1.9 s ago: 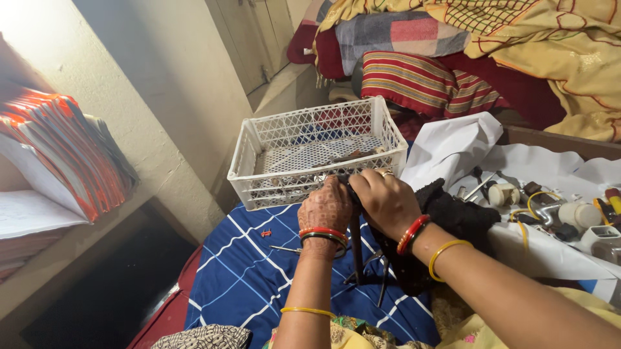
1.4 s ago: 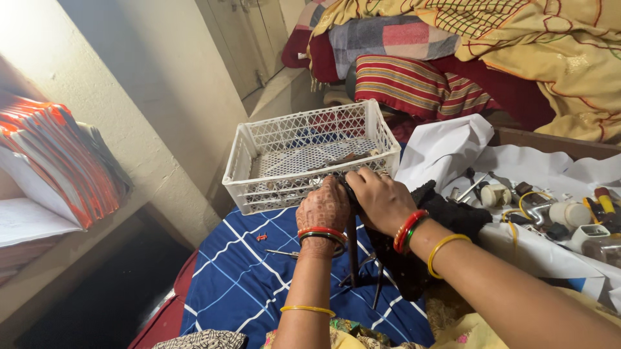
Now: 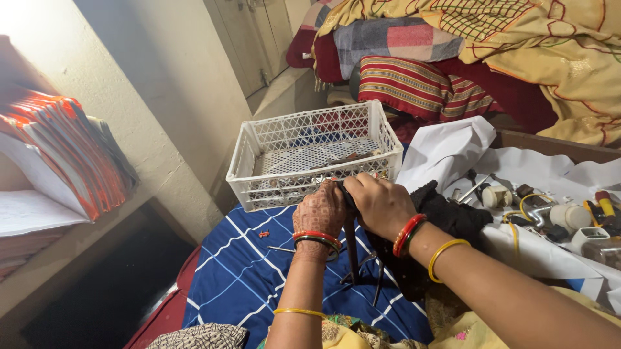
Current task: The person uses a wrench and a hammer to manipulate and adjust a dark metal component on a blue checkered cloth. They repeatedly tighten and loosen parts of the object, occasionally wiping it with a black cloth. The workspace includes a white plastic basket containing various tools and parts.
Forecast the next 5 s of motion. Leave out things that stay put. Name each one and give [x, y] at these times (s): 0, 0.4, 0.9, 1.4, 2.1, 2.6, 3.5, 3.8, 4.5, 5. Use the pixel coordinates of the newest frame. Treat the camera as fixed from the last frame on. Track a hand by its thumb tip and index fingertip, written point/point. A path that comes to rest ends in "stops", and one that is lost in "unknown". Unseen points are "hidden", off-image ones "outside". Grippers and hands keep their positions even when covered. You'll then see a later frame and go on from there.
black wiping cloth: [439, 221] [435, 226] [403, 246] [399, 249] [428, 225] [406, 253] [434, 212] [435, 220] [402, 242] [412, 242]
left hand: [337, 186]/[333, 190] [334, 187]/[329, 189] [326, 188]/[322, 191] [330, 189]/[326, 193] [319, 188]/[315, 189] [322, 185]/[319, 190] [336, 180]/[333, 184] [338, 184]/[333, 187] [329, 187]/[323, 190] [324, 183]/[321, 188]
right hand: [361, 192]/[353, 188] [363, 196]/[354, 187] [353, 202]/[343, 193] [358, 207]/[359, 203] [347, 195]/[340, 189] [347, 199]/[341, 189] [360, 188]/[357, 187] [366, 196]/[357, 181] [359, 204]/[354, 195] [346, 191]/[339, 182]

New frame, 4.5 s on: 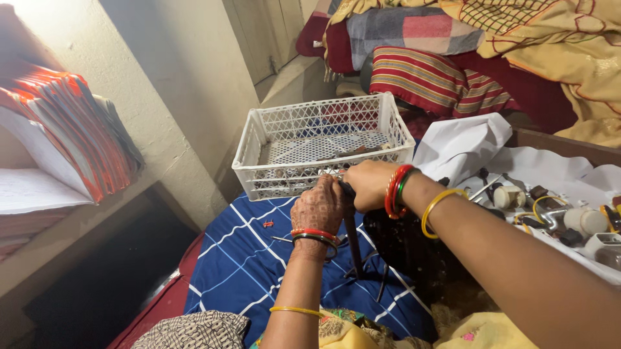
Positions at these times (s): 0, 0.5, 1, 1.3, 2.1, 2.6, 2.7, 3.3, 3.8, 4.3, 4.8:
metal hammer with dark handle: [349, 221] [346, 220] [356, 218] [376, 182] [383, 191] [370, 177] [365, 177] [330, 215] [324, 226] [318, 228] [328, 235]
black wiping cloth: [408, 242] [419, 244] [438, 216] [452, 216] [444, 218] [436, 226] [438, 224] [436, 223] [431, 216] stops
left hand: [335, 182]/[330, 185] [331, 178]/[327, 182] [342, 174]/[338, 183] [368, 160]/[359, 173] [400, 166]/[358, 179] [390, 173]/[351, 178] [383, 174]/[349, 184] [322, 189]/[312, 205] [303, 211]/[312, 226] [279, 222]/[294, 236] [289, 239]/[302, 249]
right hand: [365, 201]/[360, 191] [353, 188]/[346, 178] [371, 191]/[363, 171] [391, 201]/[402, 161] [361, 212]/[366, 183] [351, 228]/[353, 220] [347, 232]/[344, 222] [344, 240]/[345, 221] [350, 241]/[353, 222] [358, 223]/[381, 196] [363, 210]/[371, 202]

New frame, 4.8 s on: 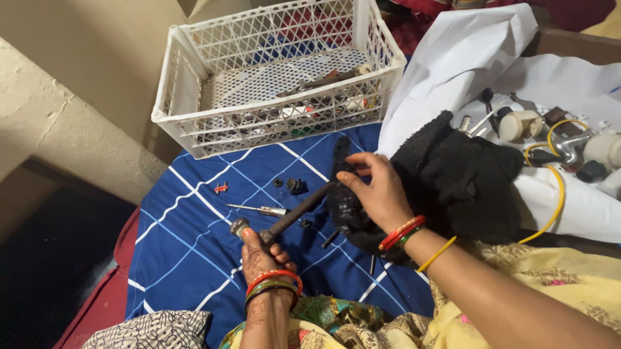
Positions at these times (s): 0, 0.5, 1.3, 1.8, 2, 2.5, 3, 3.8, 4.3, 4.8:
metal hammer with dark handle: [296, 213] [292, 208] [295, 202] [308, 190] [296, 201] [305, 191] [295, 199] [290, 190] [297, 189] [313, 199]
black wiping cloth: [439, 184] [428, 183] [430, 185] [412, 182] [426, 186] [414, 181] [430, 186] [418, 184] stops
left hand: [241, 228]/[263, 238] [236, 221]/[262, 225] [234, 217]/[259, 220] [234, 217]/[262, 221] [236, 213]/[260, 220] [237, 212]/[260, 214] [246, 208]/[257, 217] [235, 194]/[258, 190] [240, 197]/[264, 190] [261, 212]/[269, 217]
right hand: [341, 177]/[352, 162] [329, 196]/[322, 171] [353, 181]/[342, 162] [296, 227]/[272, 208] [334, 191]/[314, 173] [295, 226]/[270, 209] [346, 184]/[328, 164] [332, 188]/[315, 164] [333, 189]/[315, 167] [339, 193]/[317, 173]

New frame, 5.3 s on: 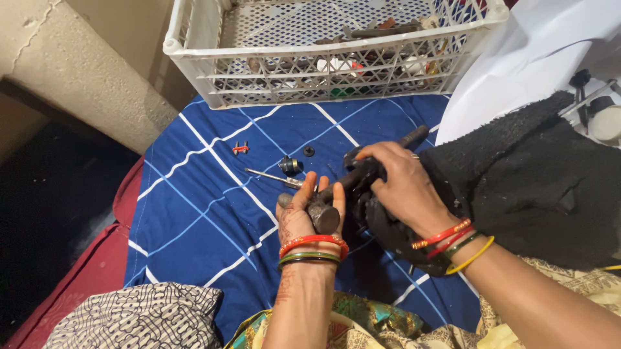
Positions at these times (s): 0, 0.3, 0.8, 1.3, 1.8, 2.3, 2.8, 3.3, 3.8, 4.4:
metal hammer with dark handle: [349, 181] [359, 167] [348, 176] [358, 167] [344, 175] [341, 180] [360, 168] [349, 179] [367, 165] [347, 175]
black wiping cloth: [505, 186] [491, 183] [501, 177] [486, 183] [494, 179] [493, 181] [490, 184] [495, 180] [482, 187] [494, 180]
left hand: [307, 181]/[288, 183] [282, 178]/[285, 174] [277, 173]/[285, 169] [275, 171]/[287, 169] [279, 169]/[281, 164] [281, 169]/[280, 166] [268, 170]/[284, 167] [303, 175]/[290, 170] [323, 192]/[268, 153] [322, 194]/[276, 146]
right hand: [376, 181]/[360, 157] [343, 209]/[311, 188] [395, 165]/[384, 133] [342, 206]/[314, 174] [390, 168]/[373, 140] [380, 178]/[354, 151] [354, 196]/[329, 170] [396, 171]/[380, 144] [345, 201]/[318, 173] [388, 172]/[366, 149]

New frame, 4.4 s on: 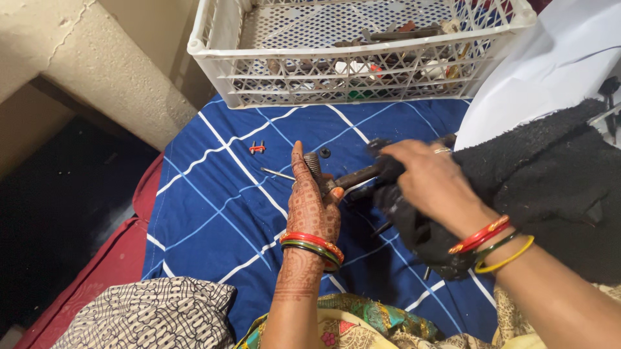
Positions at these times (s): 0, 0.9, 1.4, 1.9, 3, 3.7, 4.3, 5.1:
metal hammer with dark handle: [365, 174] [362, 178] [363, 179] [384, 170] [337, 192] [373, 178] [361, 184] [364, 182]
black wiping cloth: [516, 184] [514, 186] [518, 185] [508, 194] [506, 202] [495, 203] [512, 197] [518, 188]
left hand: [339, 193]/[295, 143] [322, 206]/[312, 161] [325, 203]/[302, 168] [322, 204]/[300, 176] [321, 206]/[298, 178] [320, 208]/[295, 179] [325, 209]/[297, 177] [324, 200]/[294, 178]
right hand: [407, 173]/[384, 149] [403, 177]/[380, 153] [412, 176]/[390, 151] [365, 208]/[340, 184] [372, 203]/[346, 179] [354, 216]/[329, 191] [398, 185]/[376, 164] [411, 174]/[396, 151]

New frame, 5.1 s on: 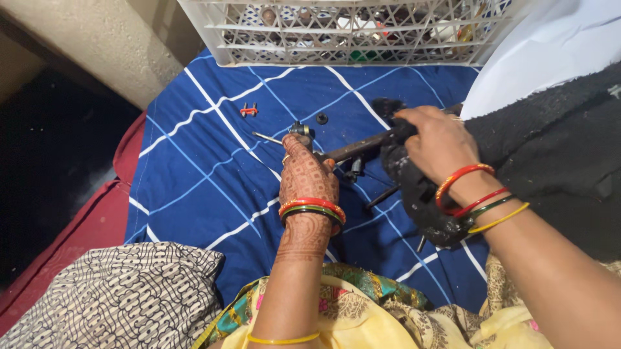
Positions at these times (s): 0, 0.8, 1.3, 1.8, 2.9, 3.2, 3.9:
left hand: [324, 164]/[292, 139] [328, 161]/[295, 138] [327, 161]/[297, 136] [327, 163]/[297, 137] [330, 169]/[278, 129] [320, 169]/[287, 138] [327, 147]/[295, 150]
right hand: [417, 140]/[402, 115] [428, 131]/[431, 104] [431, 127]/[440, 99] [456, 118]/[458, 99] [432, 133]/[418, 109] [429, 134]/[415, 113] [414, 142]/[393, 116]

